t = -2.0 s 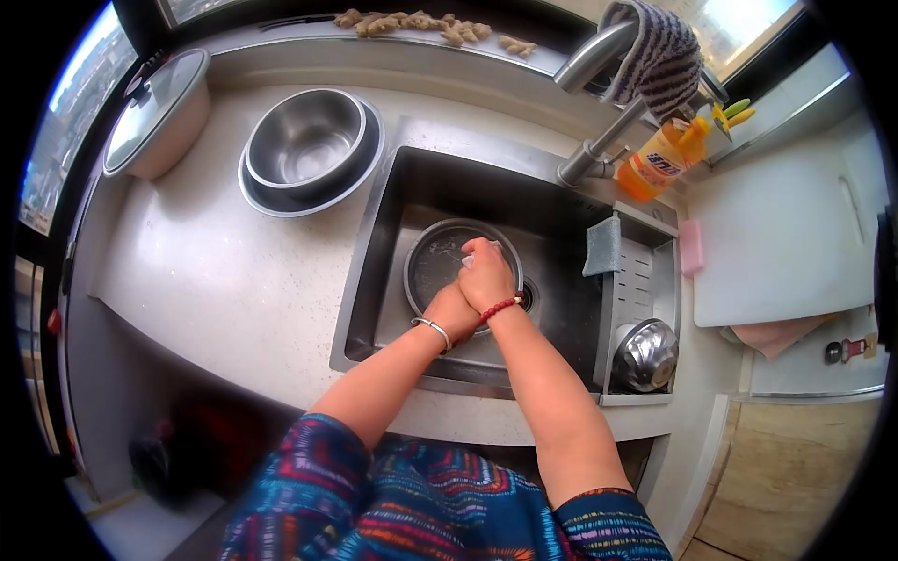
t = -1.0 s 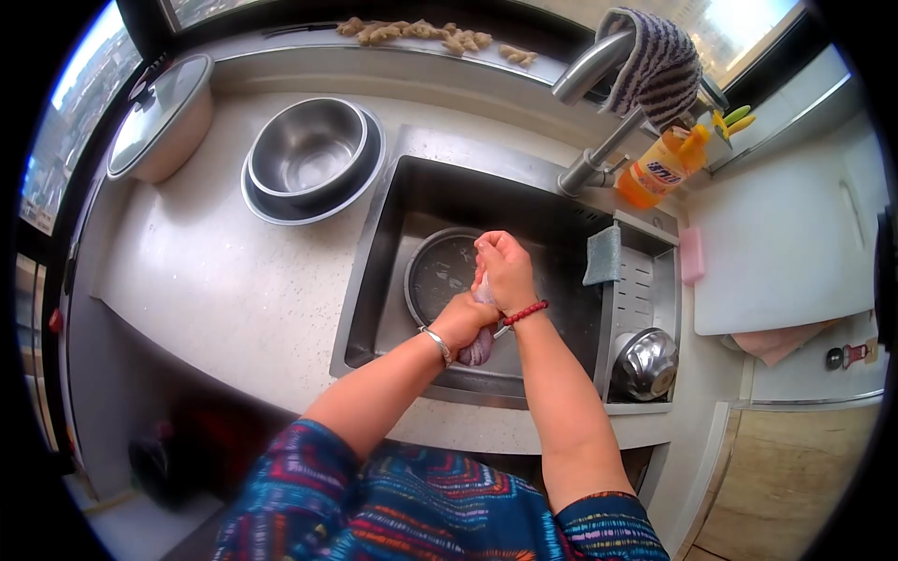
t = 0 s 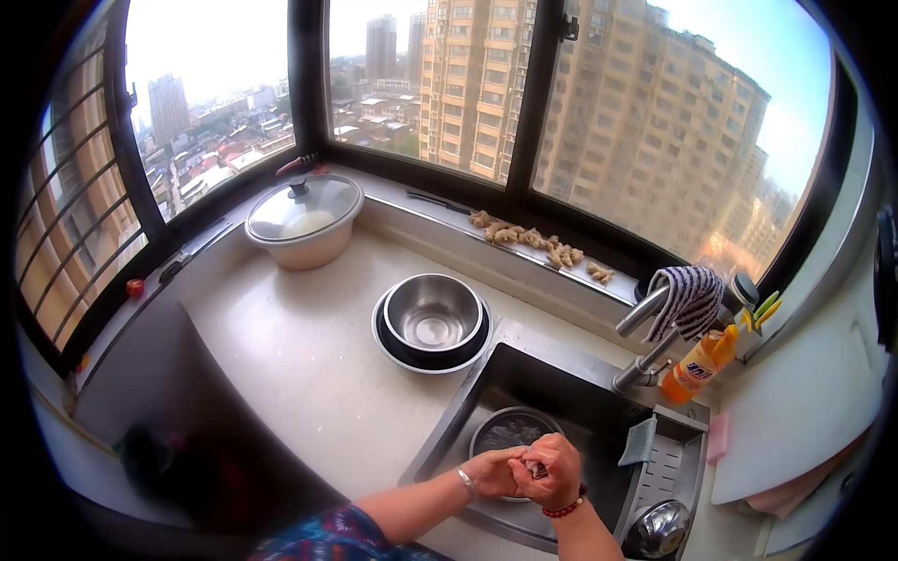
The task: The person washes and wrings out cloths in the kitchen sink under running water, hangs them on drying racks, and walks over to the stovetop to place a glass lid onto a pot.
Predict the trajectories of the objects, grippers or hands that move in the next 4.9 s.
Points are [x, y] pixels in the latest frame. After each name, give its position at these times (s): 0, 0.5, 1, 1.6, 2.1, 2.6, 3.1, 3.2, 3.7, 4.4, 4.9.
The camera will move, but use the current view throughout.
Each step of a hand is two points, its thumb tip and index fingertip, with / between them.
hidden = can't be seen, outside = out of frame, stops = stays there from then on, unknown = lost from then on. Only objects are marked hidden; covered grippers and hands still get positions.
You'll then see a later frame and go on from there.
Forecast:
light purple cloth: [535, 468] [559, 458] [555, 460] [524, 477] [561, 469] [525, 452] [548, 455] [546, 473] [542, 472] [536, 471] [558, 464]
left hand: [527, 445]/[545, 453] [559, 432]/[548, 445] [565, 530]/[553, 516] [530, 515]/[528, 513] [539, 502]/[556, 496] [535, 417]/[541, 441] [578, 517]/[564, 506] [566, 533]/[558, 523] [534, 526]/[539, 523] [512, 499]/[519, 494] [534, 495]/[530, 472]
right hand: [515, 461]/[528, 456] [579, 426]/[573, 423] [542, 423]/[537, 423] [526, 439]/[522, 439] [565, 434]/[557, 432] [537, 453]/[534, 455] [555, 426]/[551, 422] [536, 436]/[530, 433] [500, 454]/[493, 456] [571, 431]/[565, 427] [619, 445]/[609, 434]

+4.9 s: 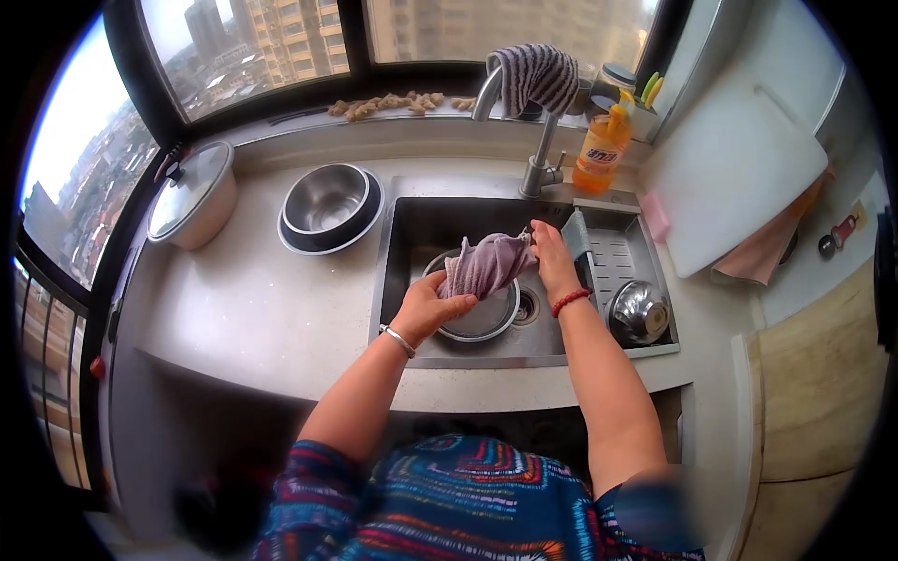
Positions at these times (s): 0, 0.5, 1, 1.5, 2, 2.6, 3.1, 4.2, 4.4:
light purple cloth: [487, 265] [513, 269] [463, 343] [381, 431] outside outside outside outside outside
left hand: [476, 300]/[466, 285] [504, 313]/[485, 269] [495, 387]/[489, 345] [351, 486]/[392, 465] outside unknown
right hand: [534, 223]/[526, 224] [539, 273]/[538, 243] [494, 280]/[496, 243] outside/[265, 550] outside/[199, 557] outside outside outside [154, 505]/[158, 509]

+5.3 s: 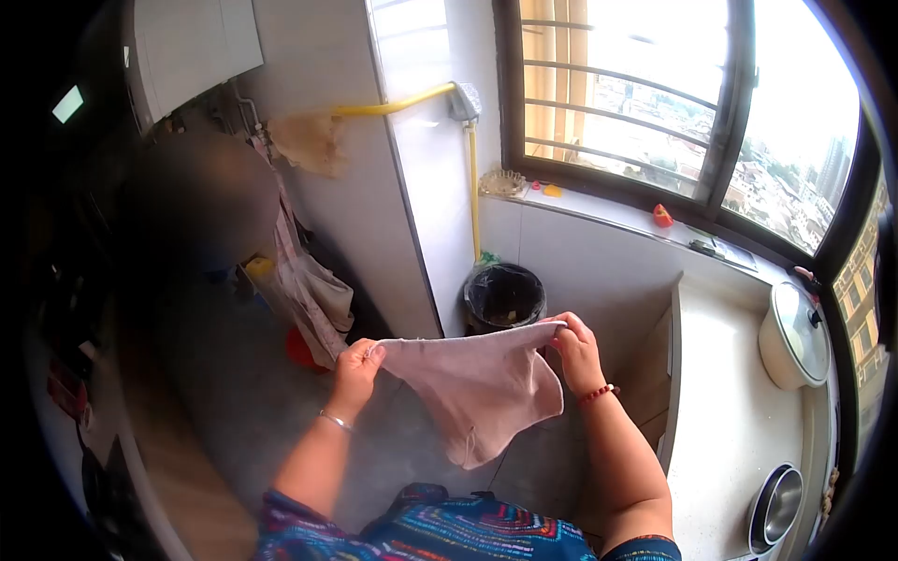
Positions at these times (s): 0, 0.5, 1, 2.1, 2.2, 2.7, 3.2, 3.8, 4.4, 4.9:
light purple cloth: [474, 386] [367, 319] [346, 266] [434, 165] [435, 164] [432, 166] [430, 158] [389, 126] [373, 107] [395, 113]
left hand: [382, 348]/[387, 349] [364, 305]/[368, 302] [337, 236]/[340, 228] [392, 92]/[394, 86] [395, 88]/[399, 83] [403, 92]/[399, 94] [378, 93]/[379, 90] [284, 56]/[282, 53] [253, 67]/[250, 65] [315, 85]/[313, 82]
right hand: [555, 328]/[543, 325] [371, 337]/[372, 303] [361, 245]/[356, 211] [413, 121]/[404, 129] [412, 116]/[402, 122] [410, 111]/[398, 114] [461, 123]/[461, 135] [435, 100]/[435, 103] [412, 88]/[418, 88] [452, 39]/[455, 43]

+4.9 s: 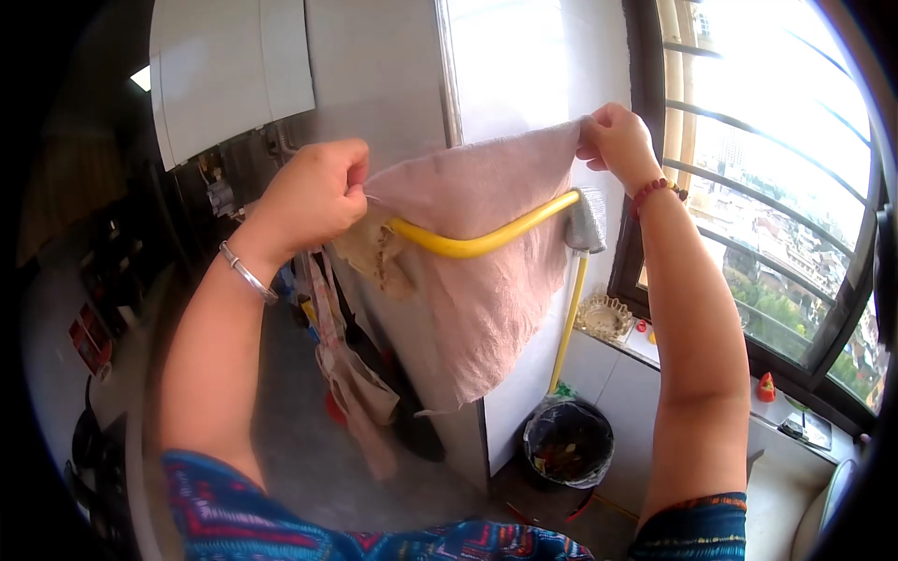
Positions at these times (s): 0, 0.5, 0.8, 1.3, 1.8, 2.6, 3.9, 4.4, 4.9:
light purple cloth: [480, 252] [479, 200] [511, 289] [489, 287] [483, 265] [483, 296] hidden hidden hidden
left hand: [347, 184]/[342, 179] [328, 95]/[323, 96] [322, 217]/[322, 207] [396, 238]/[417, 226] [388, 208]/[388, 205] [463, 271]/[427, 253] unknown
right hand: [585, 124]/[588, 132] [617, 88]/[617, 92] [692, 160]/[675, 148] [573, 210]/[574, 203] [590, 187]/[586, 184] [552, 199]/[554, 199] unknown

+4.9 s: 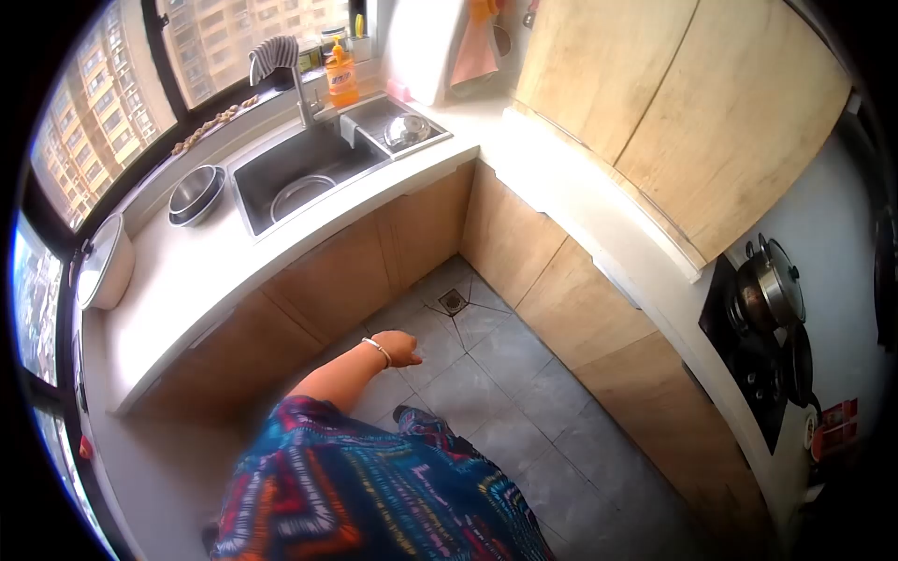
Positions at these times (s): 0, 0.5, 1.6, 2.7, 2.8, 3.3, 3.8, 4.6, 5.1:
left hand: [415, 363]/[402, 354] [457, 379]/[450, 367] [715, 297]/[718, 291] [801, 278]/[797, 267] stops
right hand: [715, 560]/[714, 556] outside [733, 535]/[734, 532] [790, 434]/[789, 435] [789, 434]/[789, 434] [787, 429]/[787, 430] stops

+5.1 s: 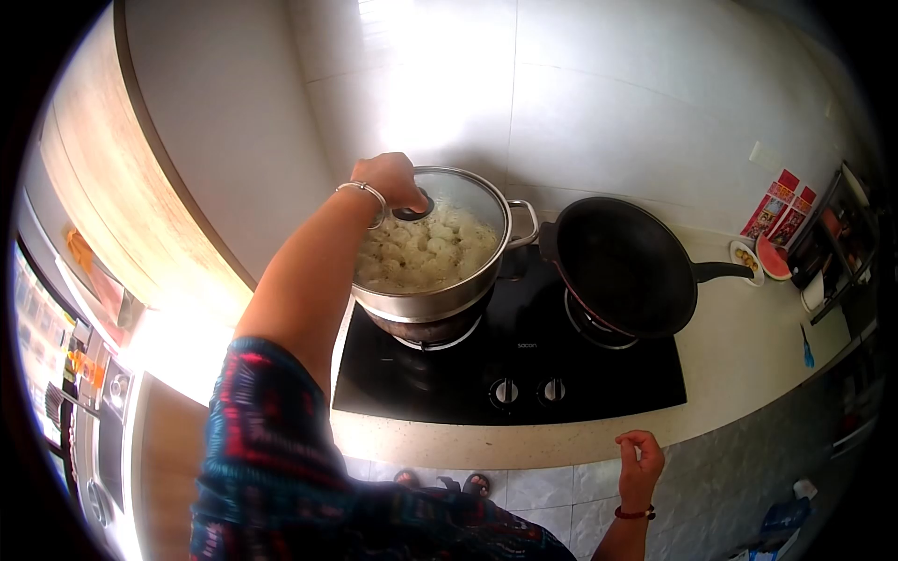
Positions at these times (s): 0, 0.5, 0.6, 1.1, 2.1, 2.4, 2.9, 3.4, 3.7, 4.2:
glass pot lid with black knob: [425, 229] [421, 221] [416, 215] [279, 334] [55, 403] hidden [68, 415] [80, 396] [93, 399] [347, 239]
left hand: [416, 205]/[402, 193] [415, 191]/[395, 181] [408, 186]/[389, 173] [291, 278]/[282, 261] unknown
right hand: [628, 440]/[626, 440] [623, 441]/[623, 441] [619, 439]/[619, 440] [555, 454]/[556, 456] [214, 418]/[215, 419] [177, 408]/[176, 409] [167, 470]/[169, 469] outside/[281, 560] outside outside

